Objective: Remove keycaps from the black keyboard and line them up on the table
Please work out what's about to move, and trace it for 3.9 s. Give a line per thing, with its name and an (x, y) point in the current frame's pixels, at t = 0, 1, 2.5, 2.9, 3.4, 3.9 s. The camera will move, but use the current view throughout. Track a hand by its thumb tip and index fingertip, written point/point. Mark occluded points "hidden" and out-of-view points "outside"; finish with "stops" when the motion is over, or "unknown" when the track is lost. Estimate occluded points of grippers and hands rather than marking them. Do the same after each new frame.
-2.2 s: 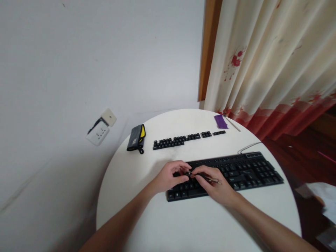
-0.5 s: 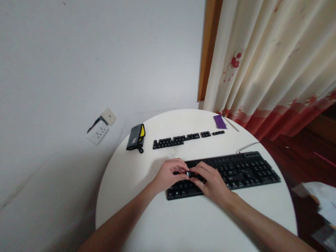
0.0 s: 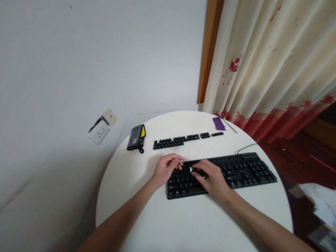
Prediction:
wire keycap puller: (202, 174) (192, 142) (208, 131) (241, 148) (226, 164) (223, 161)
black keycap: (192, 169) (188, 145) (185, 143) stops
left hand: (180, 159)/(183, 161) (166, 148)/(171, 154) (166, 149)/(171, 155) (170, 151)/(174, 158) (173, 152)/(175, 159) (174, 154)/(176, 160)
right hand: (194, 173)/(192, 169) (189, 148)/(191, 148) (203, 130)/(199, 135) (238, 141)/(231, 149) (224, 155)/(222, 164) (217, 160)/(217, 165)

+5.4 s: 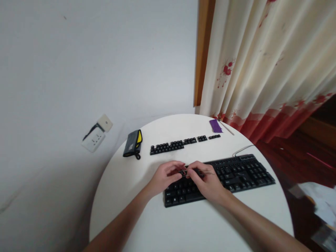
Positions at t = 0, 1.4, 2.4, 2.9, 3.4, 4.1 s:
wire keycap puller: (200, 173) (199, 177) (199, 176) (196, 180) (197, 147) (190, 144)
black keycap: (184, 172) (186, 174) (180, 169) (185, 175) (192, 149) (188, 148)
left hand: (182, 175)/(184, 166) (185, 176)/(185, 171) (182, 171)/(182, 168) (185, 179)/(183, 174) (166, 158)/(173, 164) (162, 155)/(170, 162)
right hand: (189, 170)/(187, 174) (190, 175)/(187, 176) (199, 165)/(197, 174) (188, 180)/(184, 177) (193, 152)/(194, 151) (189, 150)/(191, 150)

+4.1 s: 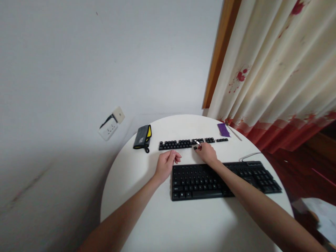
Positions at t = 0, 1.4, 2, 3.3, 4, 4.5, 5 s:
wire keycap puller: (198, 143) (196, 143) (203, 140) (232, 166) (236, 166) (238, 165) (231, 167)
left hand: (175, 150)/(180, 158) (176, 151)/(180, 159) (176, 151)/(180, 159) (181, 154)/(184, 163) stops
right hand: (197, 150)/(199, 150) (195, 148)/(196, 148) (199, 142)/(200, 146) (227, 163)/(225, 170) (232, 161)/(229, 170) (234, 159)/(231, 169) (235, 160)/(232, 169)

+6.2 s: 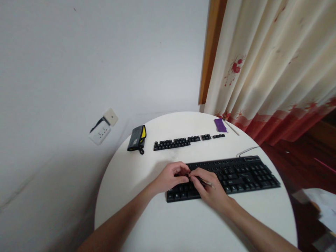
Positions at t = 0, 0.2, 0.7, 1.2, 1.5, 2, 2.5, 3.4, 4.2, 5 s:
wire keycap puller: (203, 181) (204, 177) (203, 169) (198, 176) (196, 171) (197, 141) (196, 141) (191, 144) (188, 143) (184, 144)
black keycap: (188, 176) (189, 173) (187, 168) (188, 171) (185, 169) (193, 145) (192, 143) (190, 144) hidden hidden
left hand: (190, 180)/(189, 173) (189, 176)/(189, 171) (187, 171)/(189, 168) (188, 174)/(187, 170) (186, 170)/(185, 164) (172, 153)/(177, 159) (170, 153)/(175, 159) (170, 152)/(175, 159) (170, 152)/(174, 159) (167, 151)/(173, 158)
right hand: (194, 179)/(189, 181) (196, 175)/(192, 176) (203, 166)/(199, 172) (192, 176)/(189, 173) (191, 171)/(189, 169) (196, 146)/(197, 146) (195, 146)/(195, 147) (191, 147)/(194, 150) (187, 147)/(191, 148) (181, 148)/(187, 148)

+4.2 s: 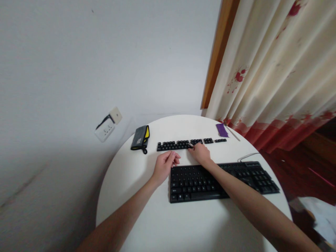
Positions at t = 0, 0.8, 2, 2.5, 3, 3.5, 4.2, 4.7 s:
wire keycap puller: (191, 146) (187, 146) (253, 156) (240, 165) (236, 166) (239, 165) (214, 177) (214, 184)
left hand: (176, 152)/(179, 159) (174, 151)/(178, 159) (165, 149)/(169, 157) (170, 152)/(173, 158) (171, 152)/(173, 159) (172, 153)/(175, 160) (193, 174)/(195, 164) (196, 182)/(198, 175)
right hand: (190, 149)/(194, 151) (184, 150)/(190, 150) (258, 146)/(243, 154) (235, 158)/(234, 168) (228, 162)/(228, 170) (233, 158)/(233, 169) (214, 176)/(210, 178) (207, 183)/(201, 183)

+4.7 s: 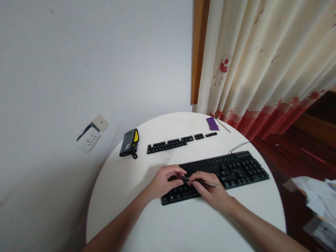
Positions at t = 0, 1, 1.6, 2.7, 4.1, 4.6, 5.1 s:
wire keycap puller: (202, 182) (203, 180) (201, 175) (196, 150) (177, 143) (180, 135) (174, 133)
black keycap: (184, 179) (185, 177) (186, 175) (169, 166) (156, 169) stops
left hand: (184, 183)/(186, 175) (185, 182)/(187, 174) (184, 178)/(187, 174) (171, 160)/(175, 161) (153, 152)/(156, 156) stops
right hand: (194, 183)/(189, 183) (194, 179)/(190, 179) (195, 175)/(192, 174) (192, 154)/(191, 155) (177, 146)/(178, 146) (178, 138)/(179, 139) (176, 138)/(175, 138)

